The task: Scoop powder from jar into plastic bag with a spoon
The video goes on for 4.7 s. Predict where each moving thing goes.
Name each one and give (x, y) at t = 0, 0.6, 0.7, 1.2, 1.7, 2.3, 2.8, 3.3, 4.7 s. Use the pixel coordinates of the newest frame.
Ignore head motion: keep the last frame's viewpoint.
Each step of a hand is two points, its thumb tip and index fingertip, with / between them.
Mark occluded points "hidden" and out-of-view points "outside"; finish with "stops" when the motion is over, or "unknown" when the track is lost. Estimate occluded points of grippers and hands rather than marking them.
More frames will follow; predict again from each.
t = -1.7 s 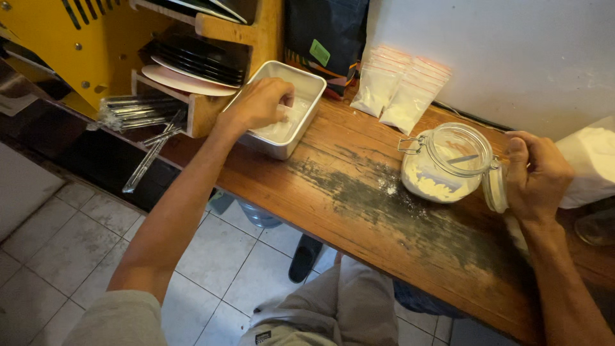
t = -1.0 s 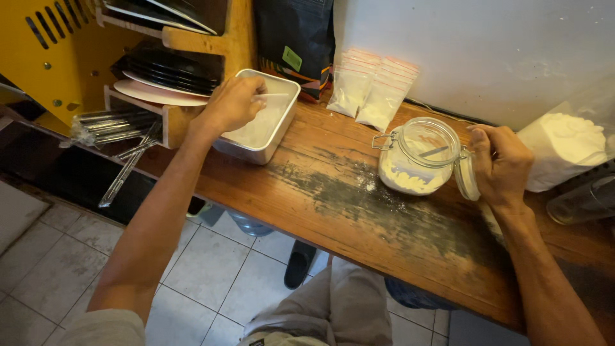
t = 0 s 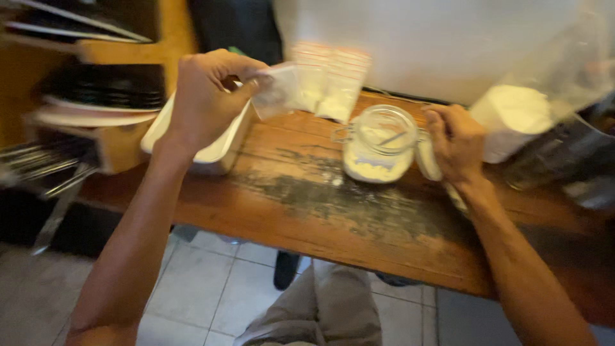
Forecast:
small clear zip bag: (279, 90) (388, 143) (387, 148) (388, 154) (393, 147) (393, 154) (391, 173) (389, 170) (390, 136)
left hand: (265, 81)/(269, 75) (398, 139)/(392, 133) (399, 144)/(391, 139) (390, 144)/(394, 125) (389, 129)/(391, 109) (397, 139)/(401, 123) (398, 150)/(391, 159) (393, 156)/(390, 157) (394, 138)/(394, 149)
right hand: (431, 114)/(426, 112) (414, 134)/(428, 113) (406, 133)/(410, 119) (410, 130)/(408, 119) (421, 127)/(426, 115) (405, 131)/(409, 121) (398, 148)/(412, 136) (395, 146)/(403, 135) (387, 155)/(404, 132)

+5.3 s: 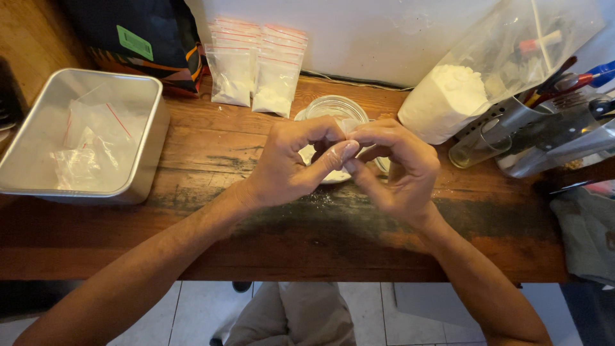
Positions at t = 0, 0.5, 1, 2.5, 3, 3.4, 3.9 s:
small clear zip bag: (346, 135) (348, 135) (343, 139) (339, 143) (333, 151) (328, 150) (327, 147)
left hand: (355, 143)/(345, 157) (355, 148)/(346, 97) (352, 146)/(348, 144) (359, 186)/(362, 102) (363, 167)/(358, 138) (355, 155)/(356, 132) (355, 160)/(352, 129)
right hand: (341, 160)/(353, 138) (365, 146)/(370, 132) (358, 153)/(370, 129) (359, 158)/(363, 155) (364, 155)/(359, 148) (366, 151)/(361, 142) (365, 151)/(352, 139)

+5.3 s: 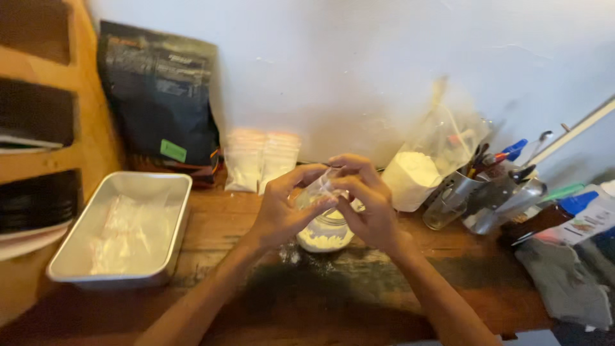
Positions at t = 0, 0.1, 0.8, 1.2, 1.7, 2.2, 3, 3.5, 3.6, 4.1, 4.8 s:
small clear zip bag: (315, 191) (316, 192) (323, 196) (315, 198) (301, 186) (299, 188) (294, 187) (304, 199) stops
small metal spoon: hidden hidden hidden hidden (331, 209) (331, 213) (338, 182) (344, 159) (346, 156) (323, 171) (319, 172)
left hand: (336, 202)/(330, 169) (337, 202)/(330, 172) (339, 217)/(334, 172) (338, 206)/(333, 177) (321, 188)/(310, 163) (321, 194)/(303, 164) (312, 188)/(293, 164) (325, 200)/(310, 176) stops
right hand: (331, 194)/(329, 188) (330, 195)/(331, 191) (340, 200)/(339, 200) (335, 199)/(328, 200) (333, 186)/(334, 176) (337, 209)/(342, 206) (316, 205)/(322, 213) (347, 137)/(345, 150) (351, 132)/(349, 147) (322, 160)/(321, 173) (317, 160)/(318, 172)

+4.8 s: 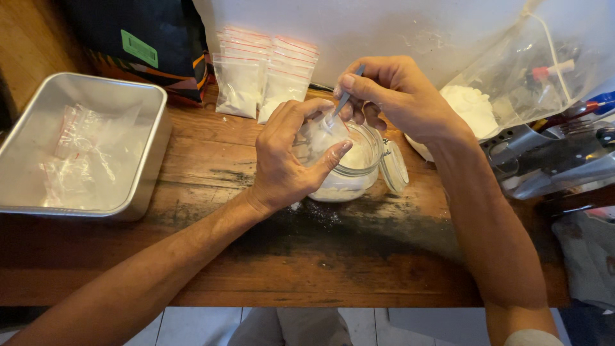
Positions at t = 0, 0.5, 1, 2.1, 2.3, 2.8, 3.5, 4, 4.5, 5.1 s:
small clear zip bag: (321, 138) (321, 138) (320, 138) (320, 138) (320, 138) (321, 140) (321, 139) (321, 138) (321, 139) (296, 119)
small metal spoon: (343, 99) (343, 99) (343, 100) (342, 102) (344, 100) (344, 100) (345, 98) (346, 97) (346, 97) (367, 130)
left hand: (349, 143)/(331, 108) (348, 143)/(331, 107) (347, 142)/(329, 107) (348, 144)/(331, 106) (349, 144)/(331, 107) (349, 144)/(331, 107) (350, 144)/(332, 107) (349, 143)/(332, 107) (351, 144)/(334, 109) (322, 115)/(306, 92)
right hand: (343, 80)/(341, 99) (344, 81)/(340, 99) (342, 83)/(340, 101) (342, 82)/(340, 100) (342, 81)/(343, 98) (343, 82)/(341, 100) (344, 80)/(341, 97) (345, 77)/(341, 96) (346, 81)/(344, 96) (375, 109)/(370, 120)

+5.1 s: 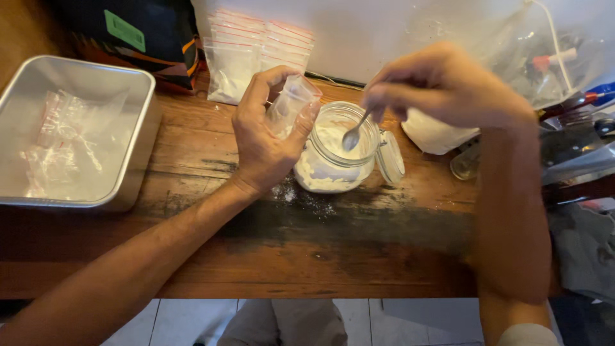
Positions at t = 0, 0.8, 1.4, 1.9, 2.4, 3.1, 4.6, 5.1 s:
small clear zip bag: (290, 107) (312, 128) (315, 130) (316, 131) (316, 131) (316, 131) (302, 114) (305, 117)
small metal spoon: (364, 118) (380, 80) (343, 83) (342, 84) (341, 85) (338, 91) (362, 94) (342, 120)
left hand: (318, 102)/(301, 78) (342, 132)/(326, 98) (345, 134)/(328, 98) (344, 133)/(328, 97) (344, 134)/(330, 97) (345, 133)/(330, 97) (330, 112)/(313, 80) (332, 116)/(314, 82)
right hand: (373, 97)/(367, 109) (382, 49)/(378, 67) (345, 58)/(340, 78) (344, 59)/(339, 81) (342, 62)/(337, 81) (340, 63)/(335, 84) (368, 70)/(368, 91) (339, 102)/(337, 125)

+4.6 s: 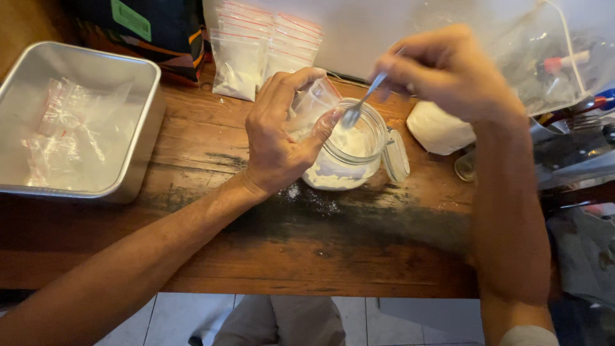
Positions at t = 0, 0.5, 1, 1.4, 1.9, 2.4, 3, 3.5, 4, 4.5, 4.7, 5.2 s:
small clear zip bag: (310, 109) (313, 112) (320, 119) (323, 121) (323, 123) (323, 122) (314, 122) (313, 124) (319, 129) (320, 130) (323, 130) (324, 133)
small metal spoon: (371, 90) (350, 117) (385, 70) (362, 72) (347, 80) (346, 81) (384, 84) (362, 131) (385, 106) (399, 101) (392, 103) (374, 112)
left hand: (339, 108)/(322, 74) (341, 112)/(324, 76) (349, 124)/(333, 87) (351, 124)/(336, 89) (352, 126)/(338, 88) (351, 125)/(336, 88) (339, 120)/(326, 89) (338, 125)/(322, 92) (346, 129)/(332, 94) (348, 134)/(335, 95) (351, 138)/(338, 99) (352, 141)/(339, 99)
right hand: (378, 66)/(377, 87) (348, 98)/(344, 121) (394, 34)/(387, 54) (370, 39)/(360, 61) (351, 54)/(346, 73) (353, 53)/(345, 70) (407, 42)/(391, 68) (371, 104)/(354, 126) (416, 71)/(396, 87) (444, 74)/(418, 86) (437, 76)/(412, 88) (406, 87)/(386, 98)

